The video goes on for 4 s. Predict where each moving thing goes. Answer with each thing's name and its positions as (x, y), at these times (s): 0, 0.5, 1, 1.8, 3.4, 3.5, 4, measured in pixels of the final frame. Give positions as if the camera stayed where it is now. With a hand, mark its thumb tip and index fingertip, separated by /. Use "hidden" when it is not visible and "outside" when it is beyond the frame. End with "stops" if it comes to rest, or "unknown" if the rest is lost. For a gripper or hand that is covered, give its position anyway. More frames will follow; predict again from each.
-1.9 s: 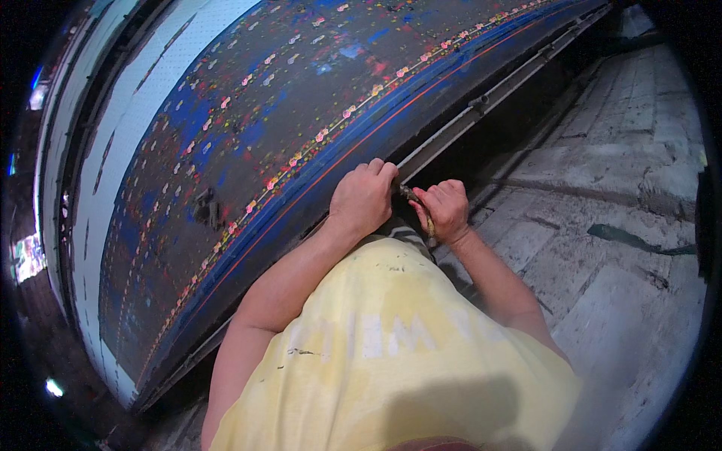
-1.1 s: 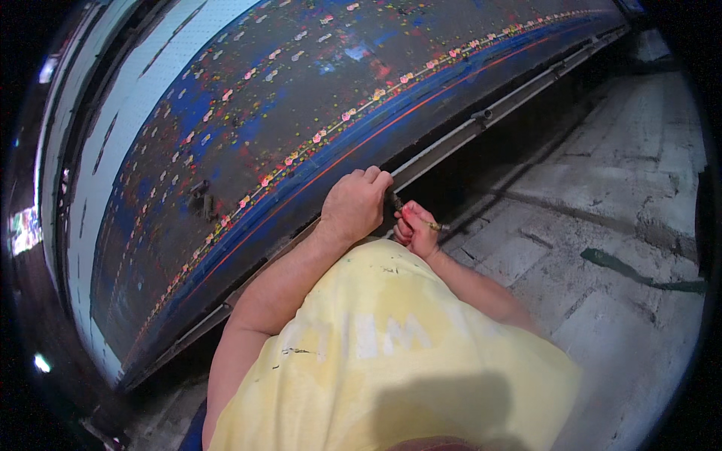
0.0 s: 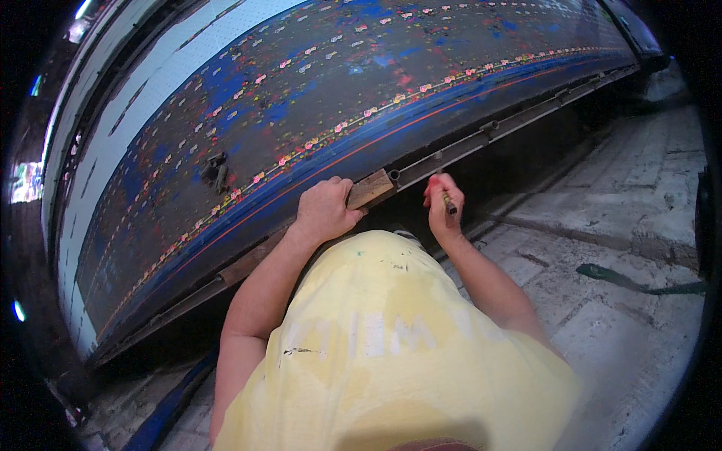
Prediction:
metal socket wrench: (444, 193) (422, 196) (422, 207) (421, 200) (504, 181) (505, 178) (501, 170)
long wooden block: (307, 225) (308, 220) (306, 219) (304, 214) (232, 159) (254, 141) (408, 72)
left hand: (360, 213)/(346, 194) (357, 213)/(345, 192) (352, 216)/(345, 192) (351, 217)/(346, 194) (240, 175)/(234, 151) (259, 157)/(254, 133) (407, 85)/(406, 69)
right hand: (429, 183)/(427, 194) (413, 192)/(413, 199) (398, 202)/(410, 209) (407, 202)/(406, 209) (491, 179)/(487, 173) (494, 177)/(489, 171) (496, 174)/(497, 170)

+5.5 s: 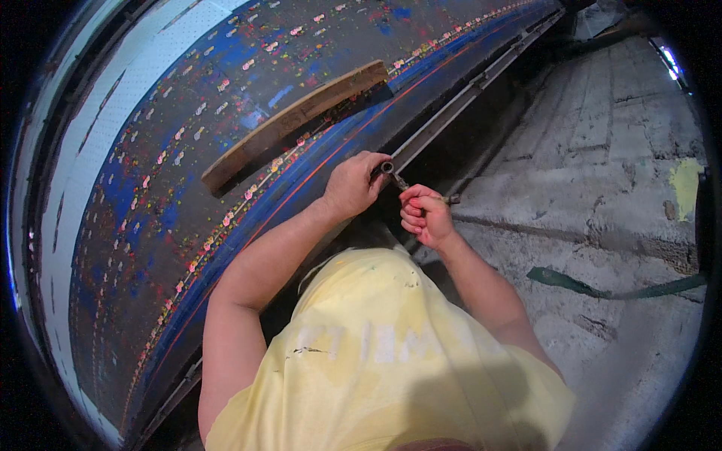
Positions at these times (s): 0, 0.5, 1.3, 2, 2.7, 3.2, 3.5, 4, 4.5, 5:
metal socket wrench: (421, 196) (409, 202) (400, 165) (448, 89) (469, 106) (464, 116) (460, 121) (458, 119) (450, 124) (460, 123)
long wooden block: (291, 118) (291, 118) (291, 118) (291, 127) (371, 165) (374, 176) (372, 177) (372, 177) (370, 176) (371, 169)
tubular metal stop clamp: (387, 168) (384, 179) (377, 154) (454, 76) (468, 97) (465, 101) (458, 108) stops
left hand: (382, 178)/(387, 160) (390, 181)/(394, 161) (372, 162)/(377, 135) (311, 134)/(304, 99) (397, 169)/(381, 144) (395, 180)/(382, 153) (395, 179)/(381, 152) (393, 179)/(380, 151) (393, 180)/(381, 148) (429, 136)/(431, 98)
right hand: (412, 199)/(403, 196) (407, 204)/(395, 200) (381, 163)/(376, 143) (427, 90)/(432, 75) (454, 110)/(455, 98) (451, 117)/(449, 98) (450, 123)/(446, 108) (448, 124)/(443, 108) (442, 126)/(436, 111) (450, 124)/(457, 96)

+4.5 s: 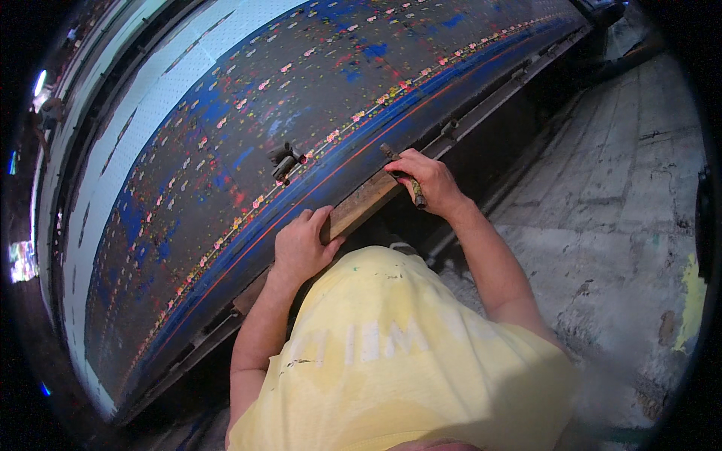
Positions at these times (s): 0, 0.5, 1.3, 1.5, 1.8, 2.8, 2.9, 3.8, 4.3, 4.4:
metal socket wrench: (410, 179) (421, 179) (425, 211) (427, 210) (432, 211) (429, 210) (428, 210) (426, 215) (435, 214) (433, 212)
left hand: (342, 240)/(331, 207) (390, 192)/(393, 149) (393, 189)/(401, 167) (395, 181)/(401, 166) (398, 180)/(400, 170) (392, 182)/(397, 168) (392, 182)/(398, 169) (390, 190)/(397, 175) stops
right hand: (402, 181)/(391, 167) (411, 179)/(416, 148) (422, 206)/(418, 195) (425, 204)/(423, 192) (422, 207)/(426, 195) (420, 206)/(422, 196) (421, 206)/(423, 197) (417, 212)/(421, 204) (415, 205)/(423, 219) (415, 204)/(423, 219)

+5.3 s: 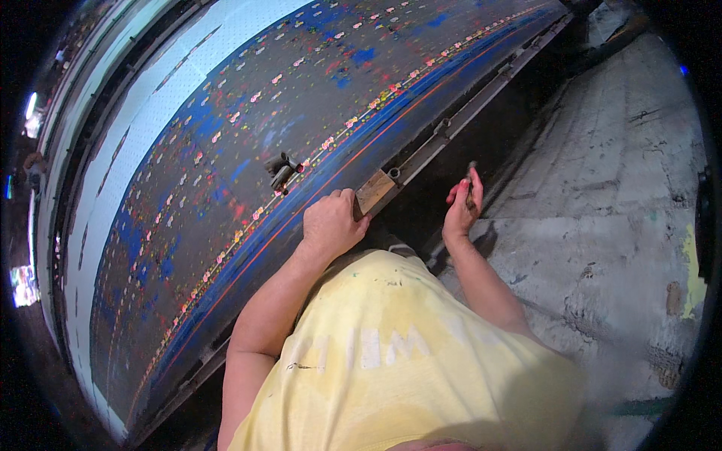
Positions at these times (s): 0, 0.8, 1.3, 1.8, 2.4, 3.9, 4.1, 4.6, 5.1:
metal socket wrench: (470, 186) (461, 159) (476, 96) (496, 101) (480, 167) (487, 168) (459, 158) (460, 168) (465, 172)
long wooden block: (316, 239) (325, 231) (315, 252) (355, 219) (345, 81) (342, 53) stops
left hand: (367, 216)/(347, 205) (368, 219)/(352, 201) (382, 213)/(368, 191) (404, 201)/(391, 161) (420, 96)/(430, 74) (463, 155)/(465, 141) (515, 168)/(514, 156) (514, 188)/(514, 183) (526, 192)/(524, 185)
right hand: (464, 180)/(458, 174) (457, 149)/(441, 163) (462, 90)/(456, 98) (487, 104)/(486, 108) (475, 176)/(467, 181) (469, 189)/(461, 189) (468, 190)/(463, 187) (462, 188)/(457, 186) (454, 187)/(450, 183)

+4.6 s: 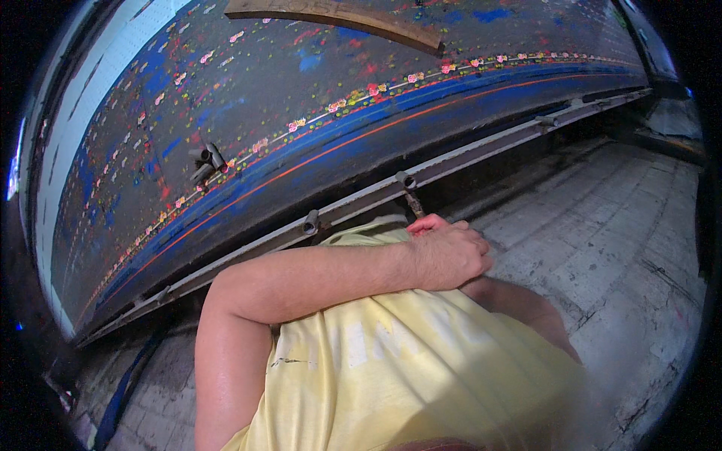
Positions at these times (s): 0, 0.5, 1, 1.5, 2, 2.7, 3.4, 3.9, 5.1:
metal socket wrench: (420, 214) (423, 223) (419, 211) (443, 204) (433, 191) (447, 183) (428, 201) (473, 189) (551, 83)
long wooden block: (337, 14) (337, 14) (337, 14) (337, 14) (337, 14) (337, 14) (337, 14) (337, 14) (334, 29)
bunch of metal stop clamps: (208, 165) (208, 165) (208, 165) (208, 165) (208, 165) (208, 165) (209, 159) (340, 121) (520, 40)
tubular metal stop clamp: (406, 180) (406, 180) (406, 180) (408, 179) (405, 185) (413, 177) (379, 196) (427, 187) (539, 73)
left hand: (465, 273)/(470, 265) (476, 284)/(481, 272) (453, 300)/(446, 285) (397, 186)/(408, 167) (402, 194)/(411, 178) (399, 194)/(421, 134) (236, 170)/(209, 130) (348, 135)/(344, 113) (297, 54)/(319, 17)
right hand: (413, 234)/(407, 231) (405, 228)/(401, 225) (411, 227)/(414, 221) (417, 200)/(421, 188) (408, 196)/(413, 190) (408, 185)/(422, 158) (393, 196)/(397, 189) (437, 187)/(443, 179) (538, 80)/(537, 68)

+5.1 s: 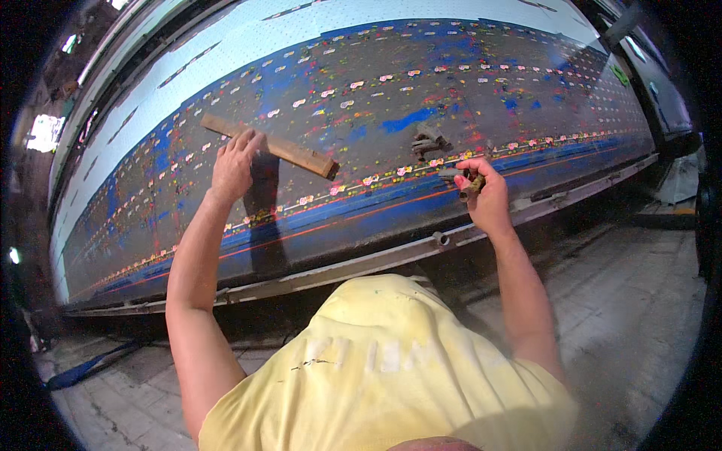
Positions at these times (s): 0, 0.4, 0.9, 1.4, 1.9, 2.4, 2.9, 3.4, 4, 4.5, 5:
metal socket wrench: (476, 183) (494, 207) (492, 192) (473, 164) (466, 272) (458, 275) (441, 265) (437, 275) (472, 267) (446, 260) (439, 255)
long wooden block: (271, 144) (285, 160) (331, 260) (318, 265) (307, 172) stops
tubular metal stop clamp: (453, 175) (463, 200) (473, 180) (450, 158) (442, 160) stops
left hand: (243, 165)/(259, 134) (274, 168)/(281, 148) (337, 276)/(332, 245) (315, 281)/(313, 250) (312, 183)/(307, 155) (425, 246)/(443, 215) (430, 242)/(438, 226) (433, 242)/(442, 226) (439, 241)/(445, 227) (438, 243)/(446, 229) (435, 239)/(443, 224)
right hand: (460, 182)/(457, 168) (472, 206)/(472, 190) (479, 197)/(477, 170) (458, 155)/(462, 133) (455, 270)/(446, 261) (448, 271)/(441, 265) (441, 262)/(439, 256) (425, 268)/(421, 266) (463, 252)/(467, 237) (436, 252)/(444, 249) (431, 247)/(438, 244)

